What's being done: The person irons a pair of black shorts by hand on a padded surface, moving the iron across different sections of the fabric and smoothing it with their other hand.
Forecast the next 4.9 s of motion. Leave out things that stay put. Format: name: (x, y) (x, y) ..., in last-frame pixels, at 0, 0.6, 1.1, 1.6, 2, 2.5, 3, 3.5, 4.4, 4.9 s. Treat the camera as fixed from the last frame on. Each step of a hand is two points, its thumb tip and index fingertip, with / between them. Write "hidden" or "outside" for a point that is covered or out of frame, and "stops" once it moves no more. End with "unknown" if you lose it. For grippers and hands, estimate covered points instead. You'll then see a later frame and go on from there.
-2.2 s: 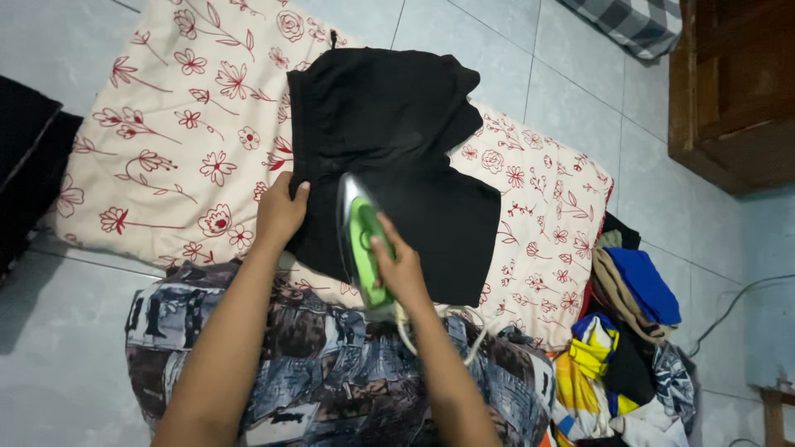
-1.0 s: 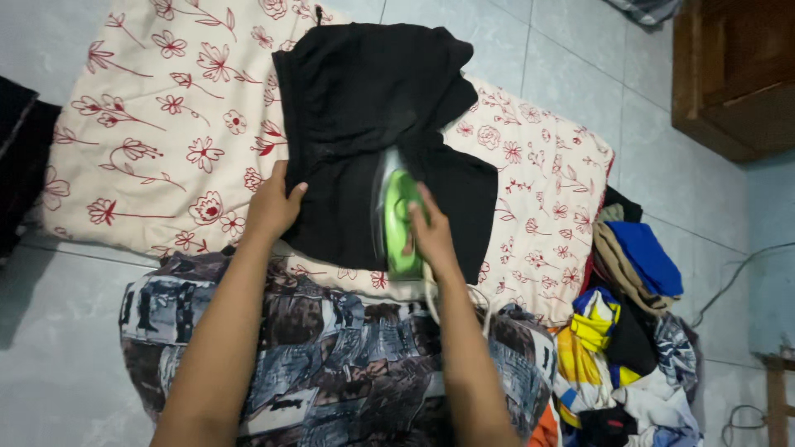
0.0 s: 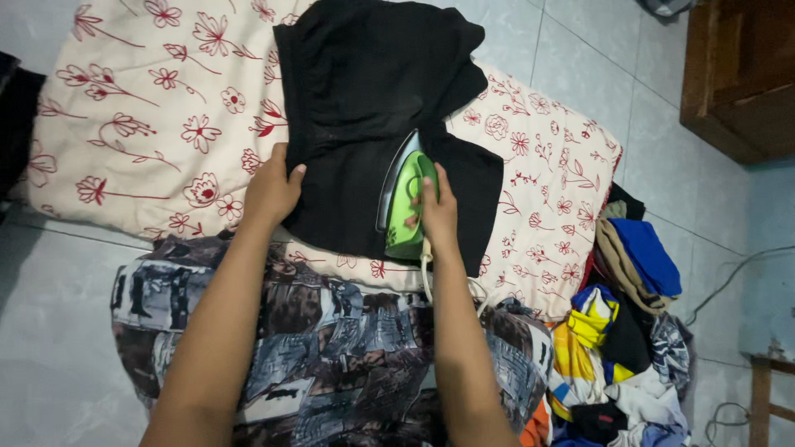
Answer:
green clothes iron: (406, 199) (413, 200) (416, 206) (427, 216) (440, 210) (447, 203) (457, 206) (463, 226) (442, 215) (427, 199)
left hand: (300, 169)/(290, 151) (301, 169)/(292, 153) (301, 169)/(290, 152) (300, 168)/(291, 152) (299, 167)/(291, 153) (301, 166)/(289, 148) (301, 167)/(292, 151) (301, 167)/(290, 150) (301, 155)/(281, 141) (297, 152)/(282, 140)
right hand: (426, 180)/(436, 165) (433, 175)/(451, 162) (437, 185)/(447, 172) (443, 205)/(452, 190) (456, 190)/(465, 176) (461, 184)/(471, 170) (471, 186)/(480, 174) (480, 217)/(490, 203) (454, 212)/(459, 191) (437, 195)/(437, 191)

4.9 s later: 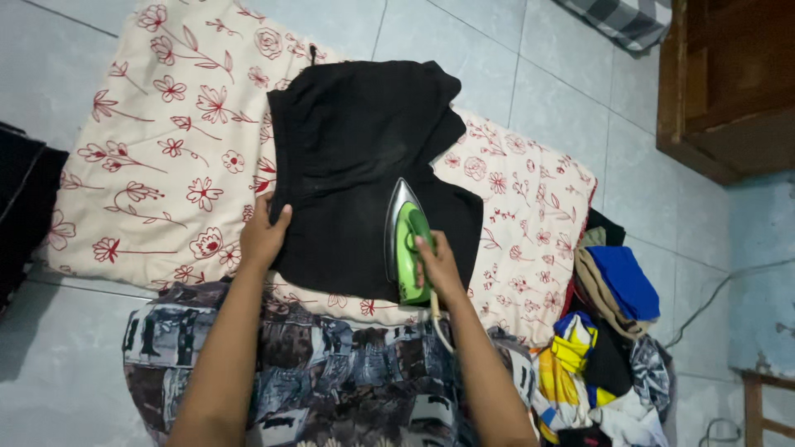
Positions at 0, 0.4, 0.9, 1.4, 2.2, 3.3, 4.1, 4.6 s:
green clothes iron: (409, 242) (396, 262) (370, 235) (392, 236) (382, 231) (372, 243) (379, 268) (373, 275)
left hand: (288, 205)/(274, 193) (281, 206)/(277, 194) (291, 209)/(275, 197) (268, 191)/(274, 210) (280, 204)/(272, 214) stops
right hand: (417, 239)/(418, 233) (405, 262)/(410, 251) (368, 234)/(386, 230) (394, 235)/(410, 229) (387, 232)/(401, 224) (374, 241)/(390, 235) (370, 284)/(384, 271) (355, 301)/(375, 290)

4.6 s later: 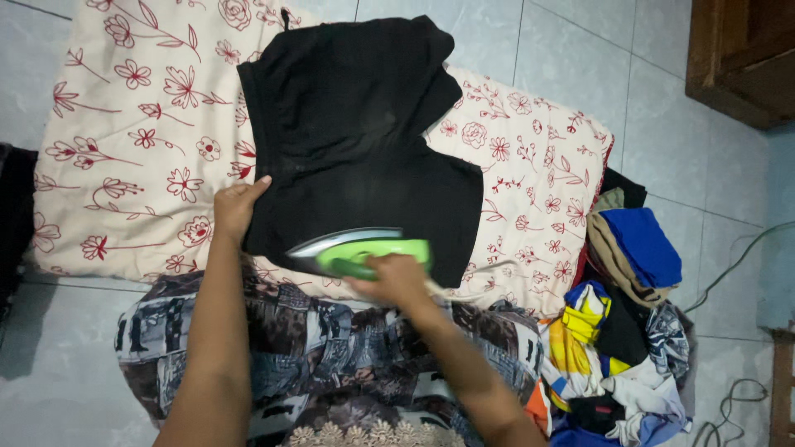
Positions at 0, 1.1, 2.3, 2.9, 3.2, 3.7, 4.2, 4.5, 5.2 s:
green clothes iron: (363, 256) (396, 252) (382, 214) (396, 235) (387, 217) (398, 231) (403, 247) (393, 222) (392, 222)
right hand: (345, 284)/(366, 270) (377, 272)/(401, 265) (390, 234)/(398, 205) (401, 249)/(418, 228) (390, 232)/(408, 211) (394, 243)/(416, 232) (402, 265)/(424, 254) (391, 231)/(414, 217) (392, 229)/(414, 222)

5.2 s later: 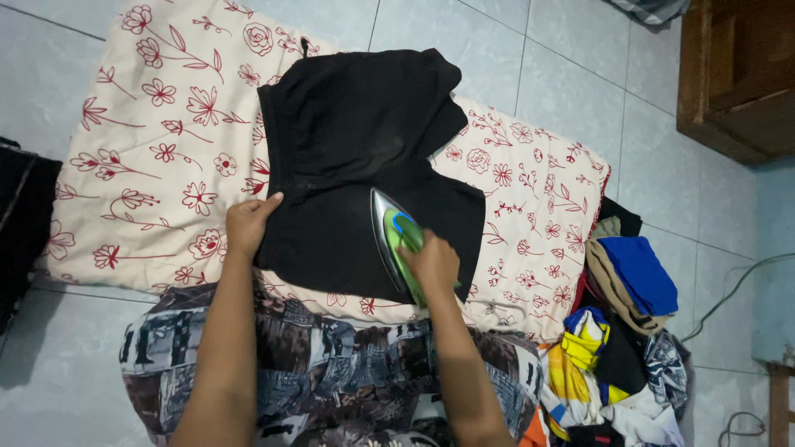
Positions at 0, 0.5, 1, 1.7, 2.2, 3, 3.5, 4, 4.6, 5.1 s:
green clothes iron: (400, 242) (404, 261) (401, 238) (422, 255) (454, 260) (453, 264) (454, 246) (460, 230) (447, 243) (436, 263)
right hand: (400, 249)/(422, 243) (398, 280)/(425, 260) (404, 241)/(423, 234) (437, 241)/(435, 257) (461, 248)/(472, 255) (466, 251)/(470, 259) (465, 229)/(475, 238) (475, 212)/(473, 229) (454, 229)/(452, 241) (436, 255)/(437, 268)

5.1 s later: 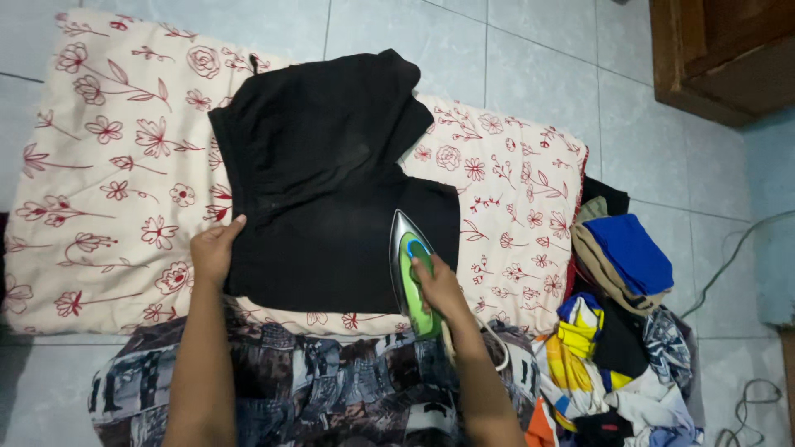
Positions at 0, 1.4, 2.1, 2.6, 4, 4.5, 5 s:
green clothes iron: (414, 269) (354, 273) (329, 261) (306, 278) (348, 275) (373, 263) (403, 259)
left hand: (242, 219)/(240, 233) (245, 221)/(241, 233) (246, 217)/(245, 232) (244, 220)/(242, 233) (268, 247)/(266, 219) (261, 250)/(246, 223) (280, 256)/(237, 221)
right hand: (411, 261)/(417, 274) (349, 262)/(356, 273) (324, 245)/(329, 256) (296, 268)/(309, 277) (347, 262)/(362, 262) (376, 248)/(391, 249) (407, 243)/(418, 246)

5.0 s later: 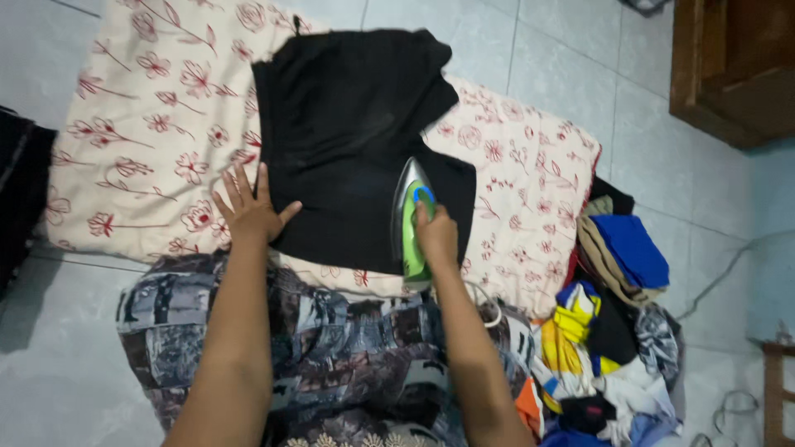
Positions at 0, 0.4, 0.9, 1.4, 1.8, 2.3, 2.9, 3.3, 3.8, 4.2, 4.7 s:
green clothes iron: (415, 221) (447, 237) (446, 236) (443, 213) (444, 229) (435, 214) (430, 217) stops
right hand: (421, 204)/(430, 211) (457, 222)/(467, 231) (456, 220)/(458, 235) (453, 188)/(454, 202) (454, 211)/(453, 225) (431, 195)/(438, 204) (435, 196)/(436, 210) (434, 191)/(432, 204) (442, 197)/(436, 210) (427, 205)/(427, 211) (431, 205)/(430, 213)

